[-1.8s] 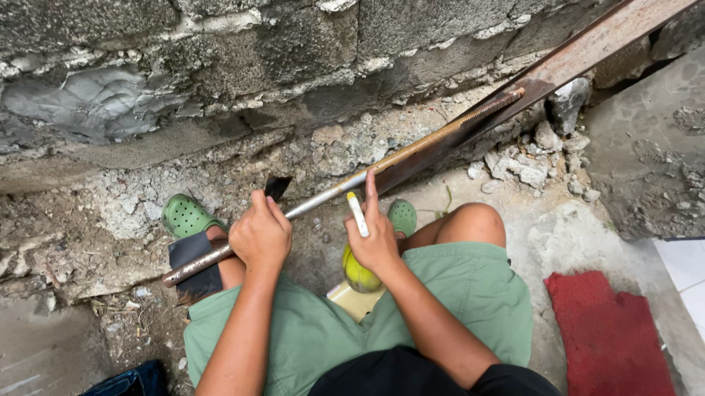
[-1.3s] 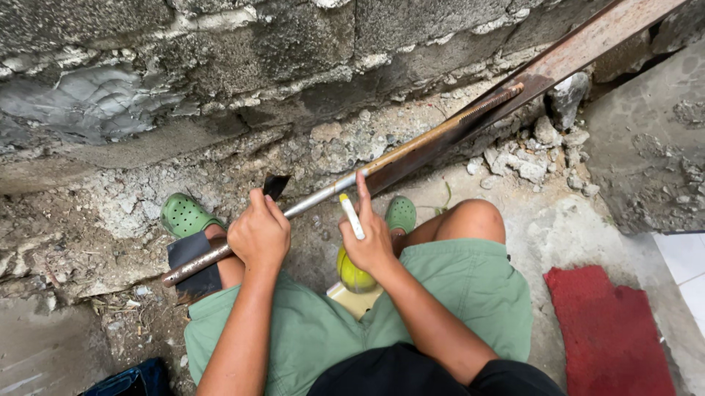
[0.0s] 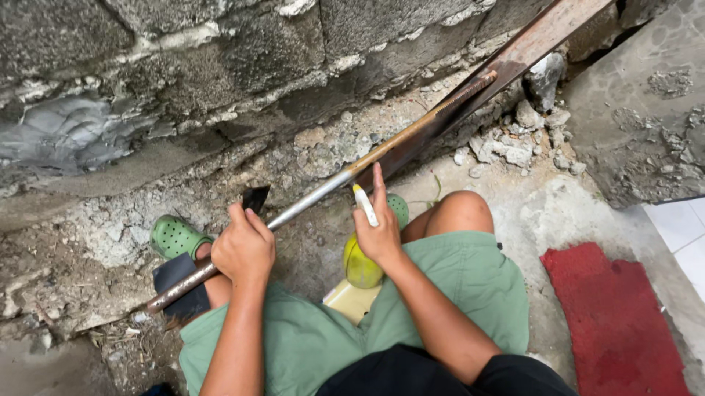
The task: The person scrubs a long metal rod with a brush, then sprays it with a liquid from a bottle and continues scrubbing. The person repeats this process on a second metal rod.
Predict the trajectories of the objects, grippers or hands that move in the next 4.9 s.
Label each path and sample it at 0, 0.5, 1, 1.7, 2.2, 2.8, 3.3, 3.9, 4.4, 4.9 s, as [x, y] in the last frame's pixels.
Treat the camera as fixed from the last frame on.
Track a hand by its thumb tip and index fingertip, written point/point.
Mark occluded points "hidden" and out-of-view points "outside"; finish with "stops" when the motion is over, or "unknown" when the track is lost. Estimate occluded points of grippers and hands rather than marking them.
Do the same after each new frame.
yellow spray bottle: [363, 253] [371, 246] [372, 243] [376, 227] [379, 228] [378, 221] [370, 233] [364, 240] [365, 236] [360, 245]
right hand: [361, 211]/[382, 164] [366, 203]/[387, 157] [372, 197]/[392, 153] [382, 185]/[409, 147] [381, 190]/[409, 152] [393, 176]/[418, 143] [371, 189]/[395, 149] [362, 194]/[384, 150] [368, 187]/[390, 147] [356, 195]/[372, 155]

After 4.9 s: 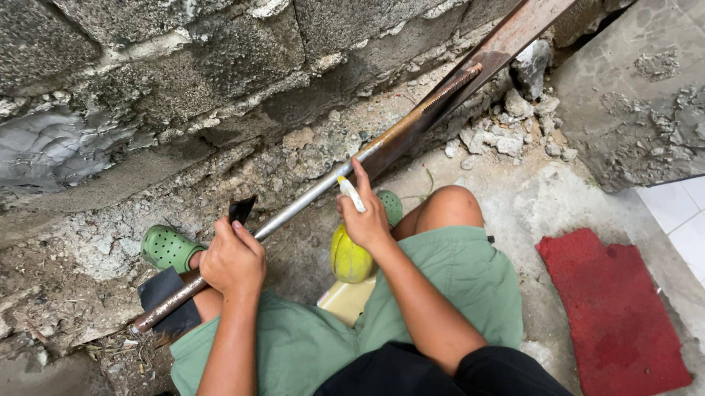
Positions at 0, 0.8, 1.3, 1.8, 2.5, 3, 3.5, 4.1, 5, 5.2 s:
yellow spray bottle: [351, 247] [346, 258] [351, 250] [365, 239] [360, 241] [358, 240] [369, 232] [375, 225] [374, 222] [380, 222]
right hand: [344, 196]/[358, 156] [327, 210]/[344, 161] [337, 199]/[356, 155] [358, 190]/[383, 146] [351, 192]/[377, 149] [349, 192]/[371, 150] [366, 184]/[394, 140] [373, 183]/[401, 140] [371, 168]/[376, 168] [380, 164]/[382, 167]

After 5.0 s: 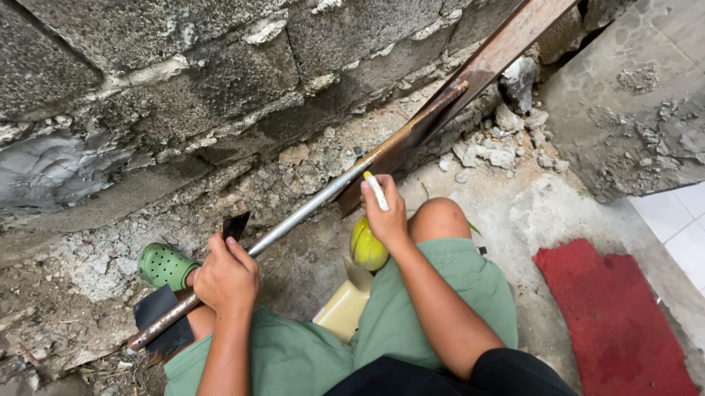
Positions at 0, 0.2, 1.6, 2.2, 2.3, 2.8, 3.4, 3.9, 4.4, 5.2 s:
yellow spray bottle: [369, 238] [375, 237] [381, 221] [386, 214] [383, 213] [387, 212] [374, 231] [375, 230] [373, 232] [382, 220]
right hand: [365, 184]/[370, 184] [373, 181]/[376, 183] [401, 169]/[413, 151] [411, 163]/[420, 149] [412, 162]/[417, 149] [415, 162]/[417, 150] [381, 179]/[389, 160] [377, 180]/[393, 156] [378, 182]/[386, 162] [391, 165]/[398, 148]

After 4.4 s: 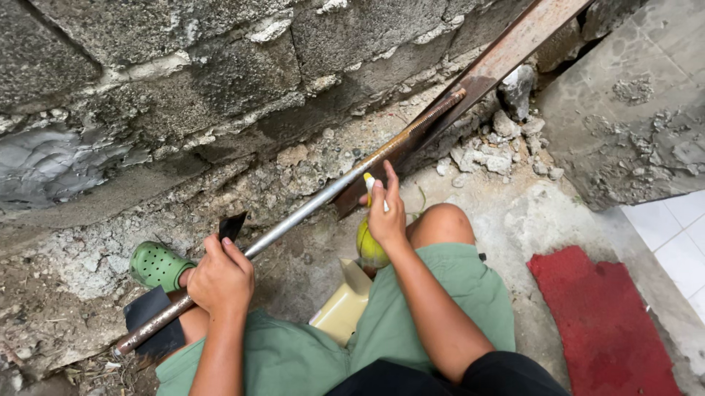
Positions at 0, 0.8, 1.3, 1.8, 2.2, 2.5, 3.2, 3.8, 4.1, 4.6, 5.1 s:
yellow spray bottle: [371, 234] [381, 222] [379, 223] [440, 165] [467, 173] [454, 173] [450, 187] [447, 185] [445, 185] stops
right hand: [378, 185]/[386, 165] [391, 168]/[398, 151] [390, 168]/[400, 151] [410, 122]/[415, 91] [437, 130]/[431, 95] [434, 122]/[430, 93] [433, 130]/[427, 120] [429, 127]/[428, 114] [429, 126]/[429, 113] [416, 130]/[415, 114] [415, 127]/[416, 111]

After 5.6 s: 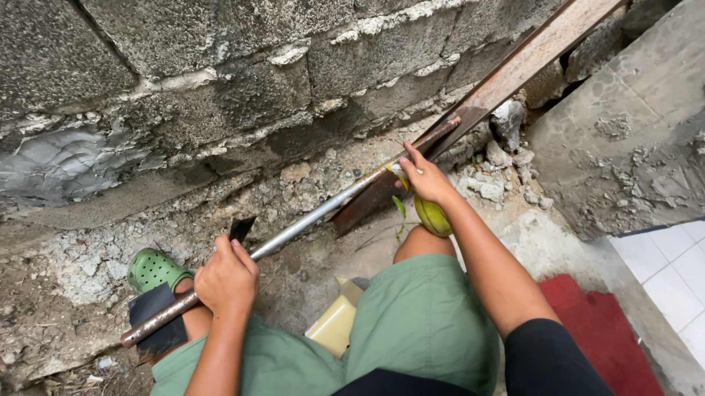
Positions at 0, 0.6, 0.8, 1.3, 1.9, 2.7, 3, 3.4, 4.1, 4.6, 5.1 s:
right hand: [401, 159]/[405, 140] [409, 162]/[408, 145] [403, 168]/[402, 146] [395, 172]/[397, 144] [403, 170]/[401, 144] [441, 154]/[447, 138] [435, 152]/[444, 138] [434, 151]/[440, 137] [390, 177]/[389, 149] [397, 167]/[401, 141] [429, 154]/[439, 136]

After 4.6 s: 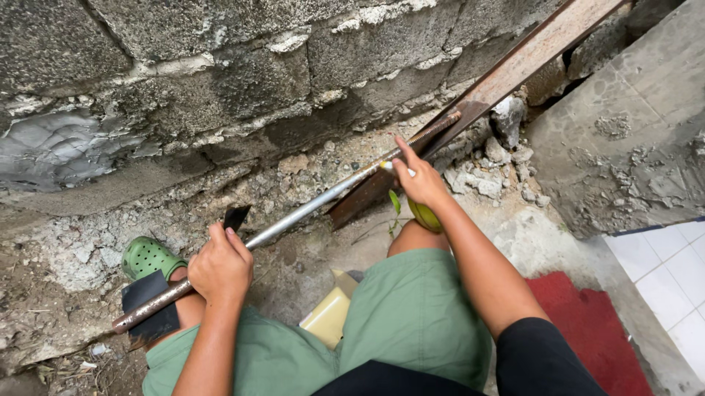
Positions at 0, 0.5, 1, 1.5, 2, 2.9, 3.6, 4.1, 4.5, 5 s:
yellow spray bottle: [421, 208] [436, 205] [427, 205] [419, 209] [421, 206] [437, 206] [430, 209] [422, 207] [410, 211] [417, 210]
right hand: [397, 161]/[401, 135] [429, 149]/[439, 131] [408, 160]/[408, 136] [391, 169]/[389, 142] [396, 164]/[396, 137] [400, 184]/[404, 142] [390, 188]/[397, 137] [380, 193]/[381, 134] [367, 206]/[366, 144] [373, 188]/[379, 141]

